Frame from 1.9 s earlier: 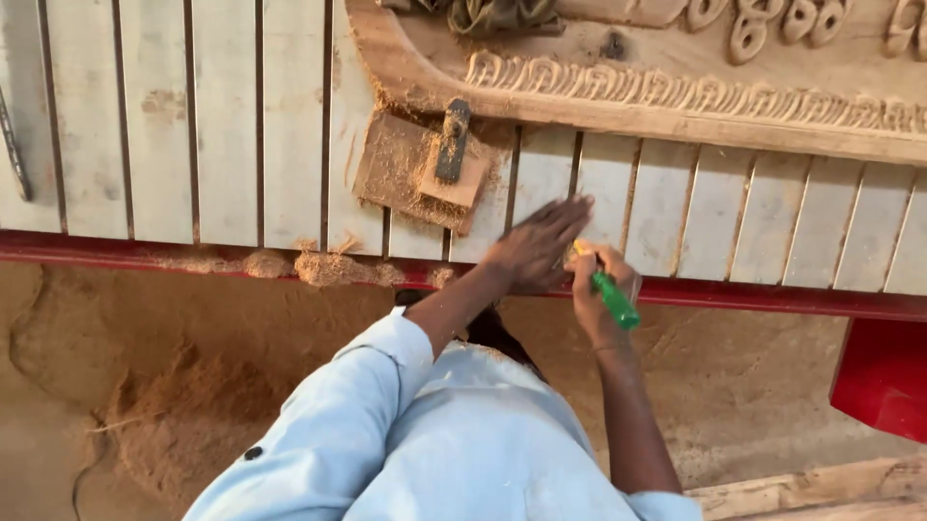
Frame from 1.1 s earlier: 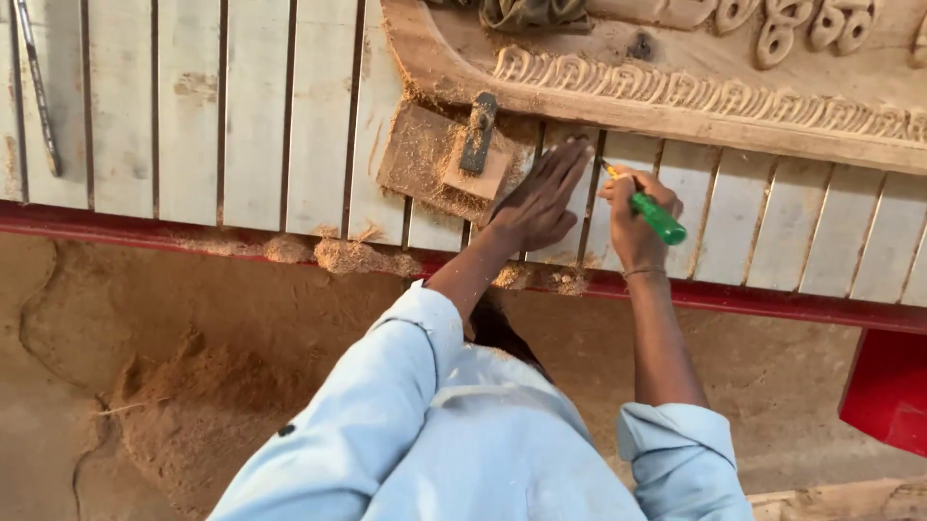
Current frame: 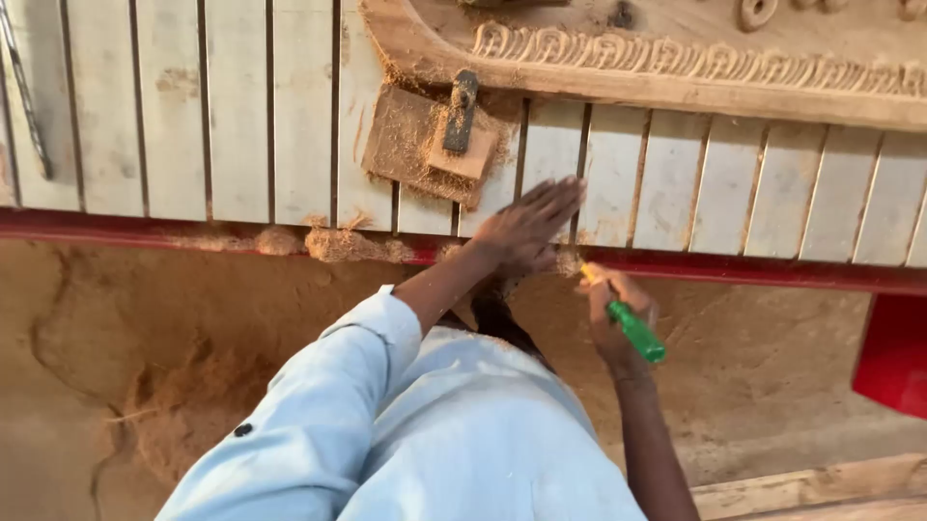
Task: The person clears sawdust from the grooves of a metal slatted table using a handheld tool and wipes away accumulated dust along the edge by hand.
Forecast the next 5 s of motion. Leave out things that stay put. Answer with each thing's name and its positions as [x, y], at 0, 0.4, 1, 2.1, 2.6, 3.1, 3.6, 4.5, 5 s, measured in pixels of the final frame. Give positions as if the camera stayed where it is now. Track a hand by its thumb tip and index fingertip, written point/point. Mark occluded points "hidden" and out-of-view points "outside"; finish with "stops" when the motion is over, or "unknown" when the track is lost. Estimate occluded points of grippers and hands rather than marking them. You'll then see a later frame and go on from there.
green-handled screwdriver: [618, 311] [655, 315] [700, 309] [682, 117] stops
clump of sawdust: [342, 245] [342, 245] [342, 245] [321, 249] [345, 242] [351, 228] [330, 227] [228, 254] [63, 411]
left hand: [559, 245]/[582, 186] [551, 281]/[581, 218] [369, 279]/[345, 235] [337, 242]/[276, 234] [343, 242]/[290, 223] [361, 237]/[316, 209] [357, 236]/[331, 221] [269, 258]/[267, 259] [174, 316]/[138, 305]
right hand: [600, 271]/[594, 260] [628, 274]/[615, 266] [679, 269]/[669, 276] [563, 257]/[598, 243] [432, 251]/[463, 234] [397, 237]/[422, 213] [357, 238]/[357, 205] [282, 263]/[260, 244] [233, 270]/[226, 259]

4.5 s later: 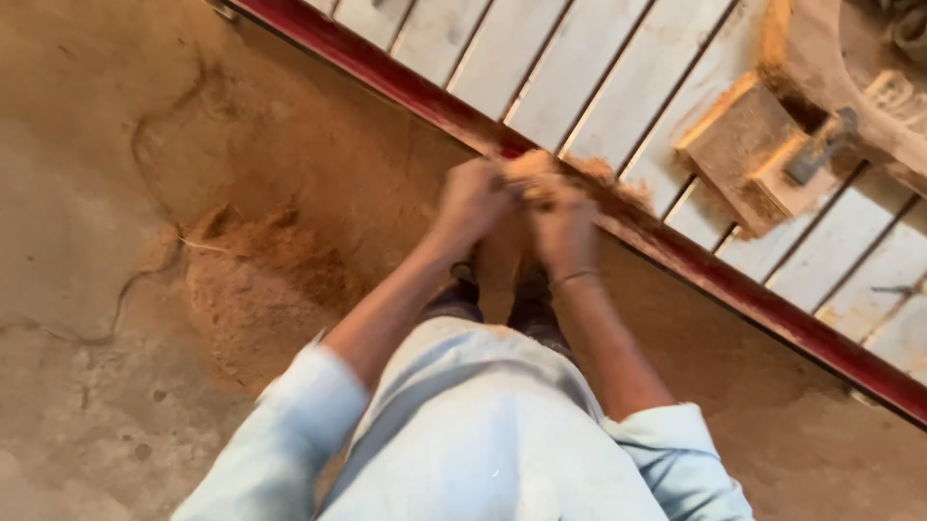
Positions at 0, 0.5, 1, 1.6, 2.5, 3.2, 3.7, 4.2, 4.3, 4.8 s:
clump of sawdust: [530, 171] [265, 221] hidden hidden hidden hidden hidden hidden hidden hidden
left hand: [515, 190]/[506, 188] [379, 184]/[344, 150] [567, 166]/[528, 123] [575, 195]/[569, 150] [467, 108]/[433, 65] [589, 206]/[587, 168] [600, 206]/[601, 185] [593, 205]/[607, 186] [592, 204]/[608, 189] [602, 197]/[615, 189]
right hand: [528, 203]/[526, 173] [490, 182]/[485, 167] [647, 205]/[638, 164] [644, 239]/[640, 216] [782, 348]/[814, 346] [652, 251]/[662, 226] [633, 224]/[648, 203] [624, 211]/[626, 193] stops

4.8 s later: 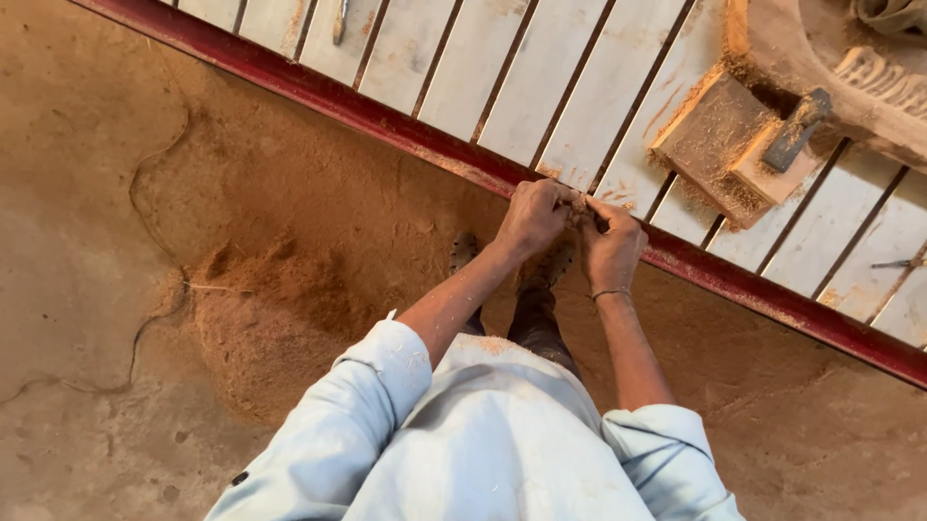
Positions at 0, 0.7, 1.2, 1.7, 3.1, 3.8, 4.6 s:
left hand: [561, 204]/[572, 195] [272, 276]/[250, 243] [509, 190]/[516, 167] [539, 218]/[553, 189] [562, 211]/[586, 173] [563, 193]/[563, 183] [558, 187]/[561, 184]
right hand: [582, 214]/[587, 194] [299, 279]/[293, 250] [708, 281]/[700, 271] [582, 231]/[577, 203] [594, 217]/[594, 193] [592, 206]/[601, 186] [569, 190]/[571, 175]

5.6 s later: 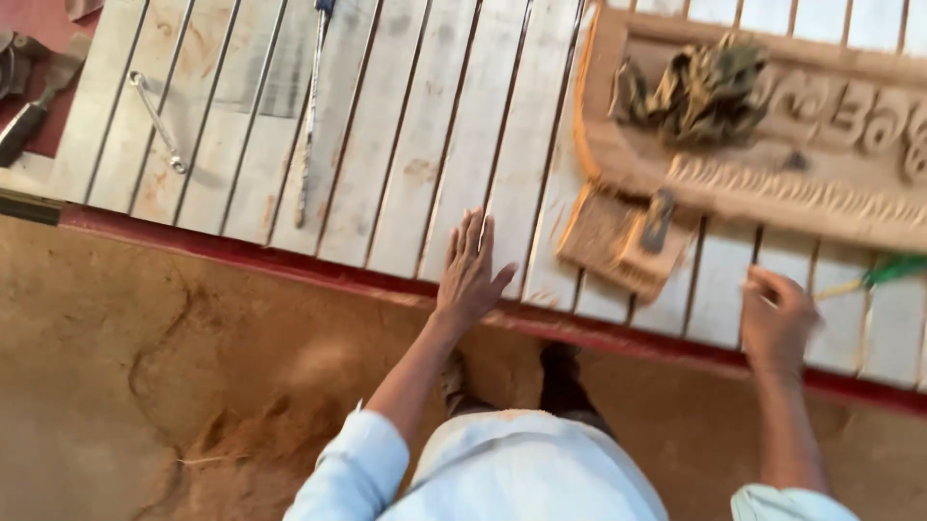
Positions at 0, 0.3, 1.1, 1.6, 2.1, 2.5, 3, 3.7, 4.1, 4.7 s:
green-handled screwdriver: [866, 281] [866, 281] [755, 111] outside [592, 67] [594, 54] outside outside [575, 30] [598, 138]
left hand: [511, 265]/[482, 216] [569, 279]/[530, 234] [507, 134]/[474, 95] [499, 117]/[467, 80] [495, 110]/[476, 77] stops
right hand: [750, 286]/[752, 276] [839, 245]/[836, 279] [758, 81]/[751, 89] outside [565, 54]/[571, 49] [569, 40]/[571, 42] outside outside [532, 36]/[534, 49] [539, 123]/[551, 129]

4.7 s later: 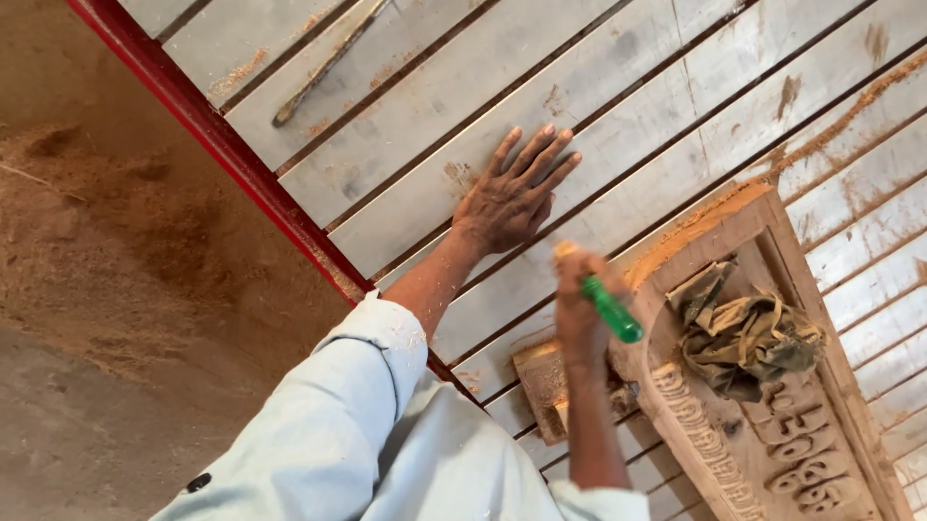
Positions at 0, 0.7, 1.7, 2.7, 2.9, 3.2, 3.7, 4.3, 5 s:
green-handled screwdriver: [595, 291] [553, 298] [732, 141] [623, 222] [563, 248] [556, 256] [531, 299] [640, 355] outside
left hand: [547, 194]/[577, 152] [546, 191]/[575, 152] [542, 182]/[571, 145] [536, 185]/[569, 156] [538, 181]/[571, 153] [536, 190]/[563, 153] [379, 297]/[393, 260] [481, 259]/[500, 225] [470, 3]/outside
right hand: [573, 246]/[575, 258] [527, 266]/[529, 281] [686, 130]/[688, 149] [574, 219]/[571, 231] [517, 251]/[517, 259] [508, 262]/[508, 268] [493, 298]/[493, 294] [610, 341]/[600, 337] outside

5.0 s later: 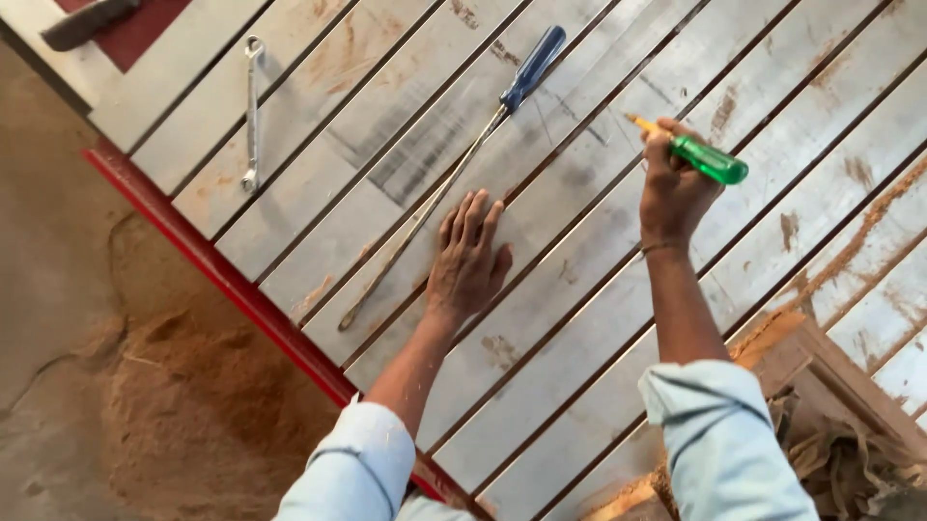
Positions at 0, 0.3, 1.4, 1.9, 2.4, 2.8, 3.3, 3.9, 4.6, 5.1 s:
green-handled screwdriver: [685, 149] [677, 100] [616, 144] outside outside [705, 34] [632, 130] outside [690, 50] [610, 155]
left hand: [508, 246]/[497, 200] [503, 235]/[491, 188] [513, 216]/[497, 169] [518, 219]/[504, 173] [522, 223]/[507, 176] [525, 229]/[509, 185] [527, 234]/[510, 189] stops
right hand: [659, 134]/[661, 121] [655, 87]/[657, 77] [600, 122]/[606, 121] outside outside [682, 33]/[690, 38] [603, 121]/[605, 120] outside [648, 54]/[654, 65] [583, 141]/[586, 144]

